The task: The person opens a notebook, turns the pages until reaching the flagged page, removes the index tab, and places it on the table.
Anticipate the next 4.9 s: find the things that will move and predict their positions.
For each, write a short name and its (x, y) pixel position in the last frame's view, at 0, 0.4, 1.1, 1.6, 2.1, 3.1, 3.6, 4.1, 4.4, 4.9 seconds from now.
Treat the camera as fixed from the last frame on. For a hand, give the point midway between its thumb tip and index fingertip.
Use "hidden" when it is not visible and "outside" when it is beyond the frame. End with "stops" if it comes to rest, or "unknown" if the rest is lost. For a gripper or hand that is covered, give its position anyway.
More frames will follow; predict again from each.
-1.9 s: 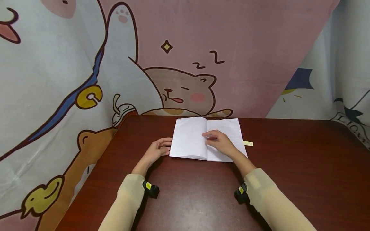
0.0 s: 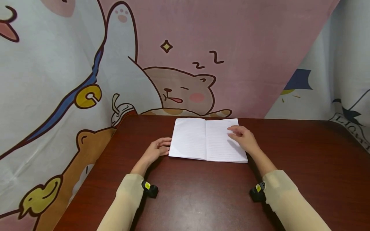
right hand: (233, 132) (242, 130) (243, 131) (243, 134) (242, 130) (230, 134) (226, 137) (218, 139) (214, 139) (210, 141)

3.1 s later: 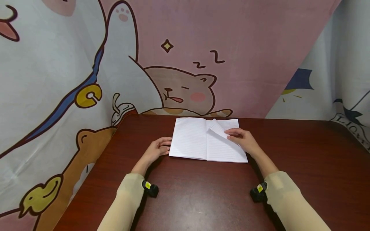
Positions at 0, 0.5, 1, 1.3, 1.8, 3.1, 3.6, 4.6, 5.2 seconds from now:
right hand: (231, 134) (226, 137) (218, 138) (214, 139) (210, 141) (208, 145) (208, 145) (214, 139) (220, 136)

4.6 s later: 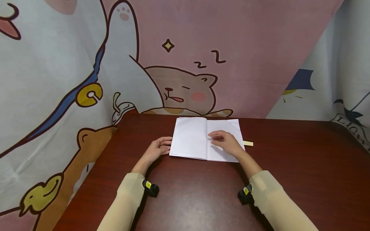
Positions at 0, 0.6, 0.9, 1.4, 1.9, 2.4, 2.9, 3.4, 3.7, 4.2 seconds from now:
right hand: (214, 139) (220, 136) (223, 135) (229, 132) (235, 130) (239, 130) (242, 130) (242, 133) (242, 133) (244, 130)

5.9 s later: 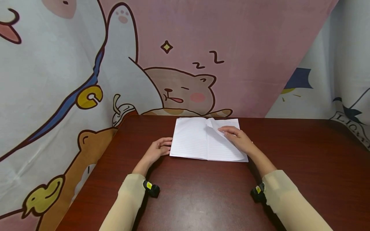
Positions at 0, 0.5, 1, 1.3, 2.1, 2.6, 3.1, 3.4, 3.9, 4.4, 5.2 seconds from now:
right hand: (226, 132) (226, 134) (226, 134) (225, 134) (224, 134) (228, 138) (228, 139) (222, 139) (219, 140) (215, 140) (208, 142)

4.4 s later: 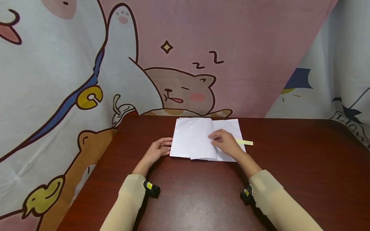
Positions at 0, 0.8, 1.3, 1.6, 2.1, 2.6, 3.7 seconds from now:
left hand: (175, 143) (175, 144) (175, 143) (175, 144) (174, 143) (174, 139) (214, 146)
right hand: (215, 140) (208, 142) (207, 143) (207, 143) (207, 143) (215, 137) (250, 143)

